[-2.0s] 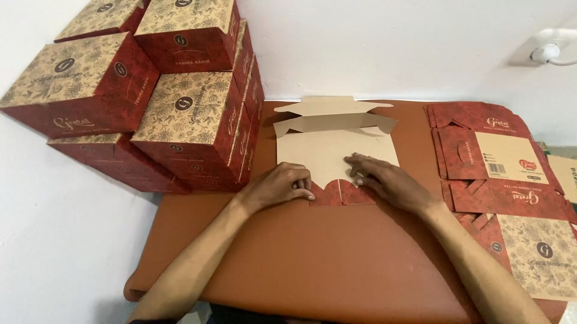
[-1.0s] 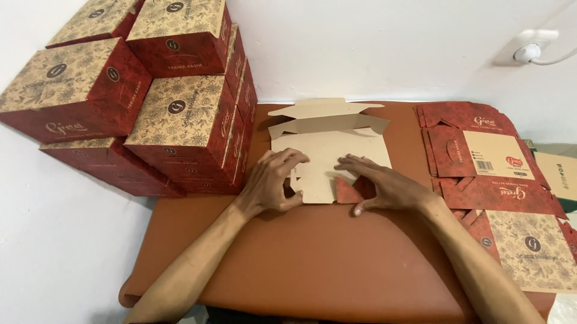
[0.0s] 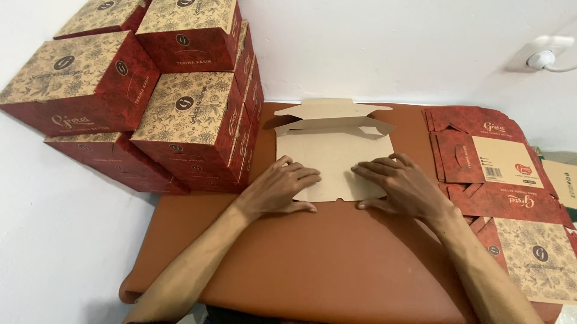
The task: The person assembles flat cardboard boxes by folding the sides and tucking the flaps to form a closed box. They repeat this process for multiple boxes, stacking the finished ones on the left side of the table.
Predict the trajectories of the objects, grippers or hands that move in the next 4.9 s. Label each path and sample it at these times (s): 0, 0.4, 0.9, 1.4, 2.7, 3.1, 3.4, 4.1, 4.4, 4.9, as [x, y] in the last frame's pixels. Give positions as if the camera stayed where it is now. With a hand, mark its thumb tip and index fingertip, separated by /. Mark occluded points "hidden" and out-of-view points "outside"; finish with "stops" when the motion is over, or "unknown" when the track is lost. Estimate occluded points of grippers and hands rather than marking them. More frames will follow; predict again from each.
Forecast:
red and tan cardboard box: [334, 153] [332, 148] [335, 153] [334, 152] [336, 158] [335, 164] [327, 165] [331, 166] stops
left hand: [317, 210]/[316, 182] [310, 183]/[316, 176] [323, 191]/[331, 167] [325, 200]/[336, 180] [334, 208]/[341, 185] [337, 246]/[337, 207] [337, 239]/[339, 203] [339, 230]/[345, 202] [337, 228]/[339, 207] [294, 172]/[293, 151]
right hand: [356, 207]/[356, 172] [361, 184]/[362, 180] [343, 186]/[341, 157] [341, 190]/[335, 167] [392, 139]/[373, 152] [408, 136]/[384, 148] [376, 159]/[373, 141] [361, 172]/[351, 171] [357, 189]/[351, 172] [349, 197]/[346, 176]

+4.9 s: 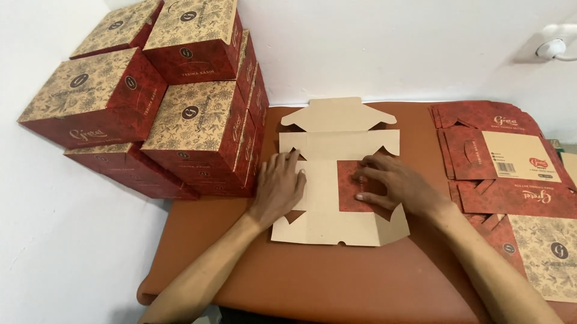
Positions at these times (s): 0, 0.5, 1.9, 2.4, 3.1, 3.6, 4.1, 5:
red and tan cardboard box: [338, 167] [339, 168] [340, 167] [368, 155] [379, 148] [375, 146] [380, 149] [368, 148]
left hand: [300, 174]/[299, 153] [288, 156]/[301, 146] [299, 199]/[312, 164] [297, 168]/[307, 138] [338, 203]/[342, 193] [325, 176]/[332, 163] [328, 177]/[338, 169] [320, 173]/[320, 152]
right hand: [356, 197]/[353, 176] [354, 195]/[353, 176] [377, 151]/[399, 121] [414, 139]/[418, 115] [379, 166]/[376, 154] [359, 170]/[356, 167] [352, 175]/[352, 172] [355, 194]/[360, 155]

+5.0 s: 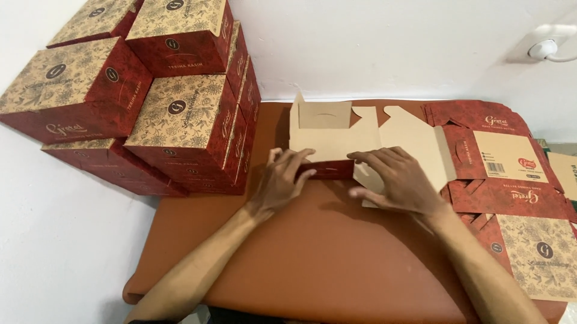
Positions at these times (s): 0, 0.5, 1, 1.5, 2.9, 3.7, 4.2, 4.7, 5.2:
red and tan cardboard box: [361, 147] [352, 137] [348, 143] [347, 143] [343, 144] [358, 141] [369, 146] [373, 146] [357, 144]
left hand: [311, 171]/[312, 150] [307, 173]/[311, 153] [319, 180]/[323, 159] [320, 182]/[325, 160] [325, 182]/[327, 170] [322, 199]/[328, 181] [333, 292]/[332, 296] outside [305, 172]/[341, 157]
right hand: [346, 194]/[352, 154] [381, 176]/[376, 176] [348, 172]/[342, 167] [348, 176]/[351, 172] [338, 187]/[343, 169] [352, 184]/[360, 181] [342, 180]/[350, 180] [336, 191]/[338, 170] [354, 183]/[351, 183]

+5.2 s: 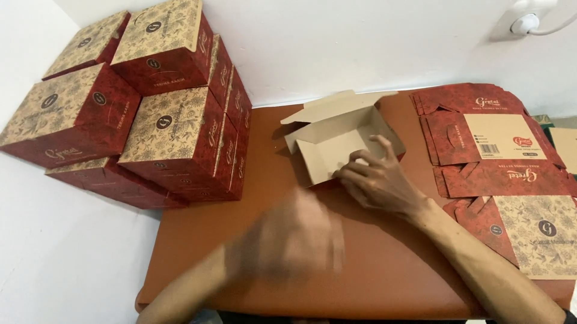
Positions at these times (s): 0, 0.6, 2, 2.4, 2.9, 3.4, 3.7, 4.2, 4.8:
red and tan cardboard box: [343, 141] [319, 145] [323, 141] [320, 142] [317, 144] [320, 143] [318, 144] [319, 181] [320, 171]
left hand: [292, 173]/[324, 155] [314, 180]/[315, 174] [292, 182]/[311, 163] [304, 168]/[302, 166] [304, 166]/[307, 157] [318, 176]/[321, 163] [310, 175]/[319, 167] [270, 159]/[273, 132] [276, 148]/[270, 137]
right hand: [343, 180]/[341, 180] [340, 205]/[345, 197] [347, 165]/[356, 157] [345, 168]/[355, 160] [339, 174]/[348, 165] [333, 176]/[330, 166] [330, 181]/[330, 163] [373, 141]/[370, 123] [386, 136]/[385, 119]

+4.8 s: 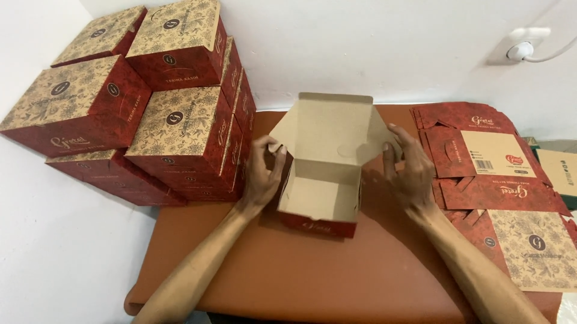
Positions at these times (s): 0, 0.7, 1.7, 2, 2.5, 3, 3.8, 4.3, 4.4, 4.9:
red and tan cardboard box: [325, 176] [332, 167] [333, 165] [329, 164] [329, 163] [328, 163] [329, 163] [332, 161] [330, 161] [190, 117]
left hand: [282, 151]/[277, 140] [293, 159]/[290, 134] [294, 188]/[304, 147] [313, 183]/[324, 167] [312, 182]/[324, 170] [312, 182]/[324, 170] [314, 193]/[323, 172] [322, 205]/[308, 146] [322, 204]/[306, 146] [249, 161]/[162, 127]
right hand: [390, 145]/[390, 128] [373, 153]/[378, 139] [366, 187]/[359, 148] [346, 181]/[340, 167] [345, 182]/[339, 169] [346, 183]/[339, 170] [340, 189]/[333, 172] [357, 170]/[349, 158] [360, 171]/[357, 154] [360, 165]/[365, 135]

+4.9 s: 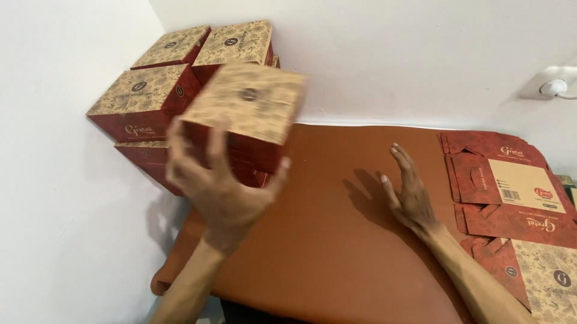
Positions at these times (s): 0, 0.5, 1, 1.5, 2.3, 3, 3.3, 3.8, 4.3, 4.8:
red and tan cardboard box: [243, 115] [221, 110] [216, 100] stops
red and tan cardboard box: [530, 223] [530, 223] [530, 223] [530, 223] [518, 217] [383, 187] [407, 152] [423, 137] [359, 178] [357, 184]
left hand: [287, 158]/[223, 120] [268, 143]/[275, 119] [261, 138]/[272, 112] [330, 201]/[343, 182] [332, 204]/[338, 189] [324, 198]/[329, 162] [317, 190]/[327, 159] [320, 193]/[324, 158] [298, 174]/[291, 147] [320, 196]/[316, 178]
right hand: [383, 178]/[390, 151] [380, 179]/[384, 154] [380, 180]/[383, 155] [398, 174]/[409, 160] [456, 172]/[460, 163] [394, 139]/[395, 107] [447, 123]/[451, 104] [448, 138]/[448, 122] [424, 141]/[412, 135] [386, 175]/[388, 160]

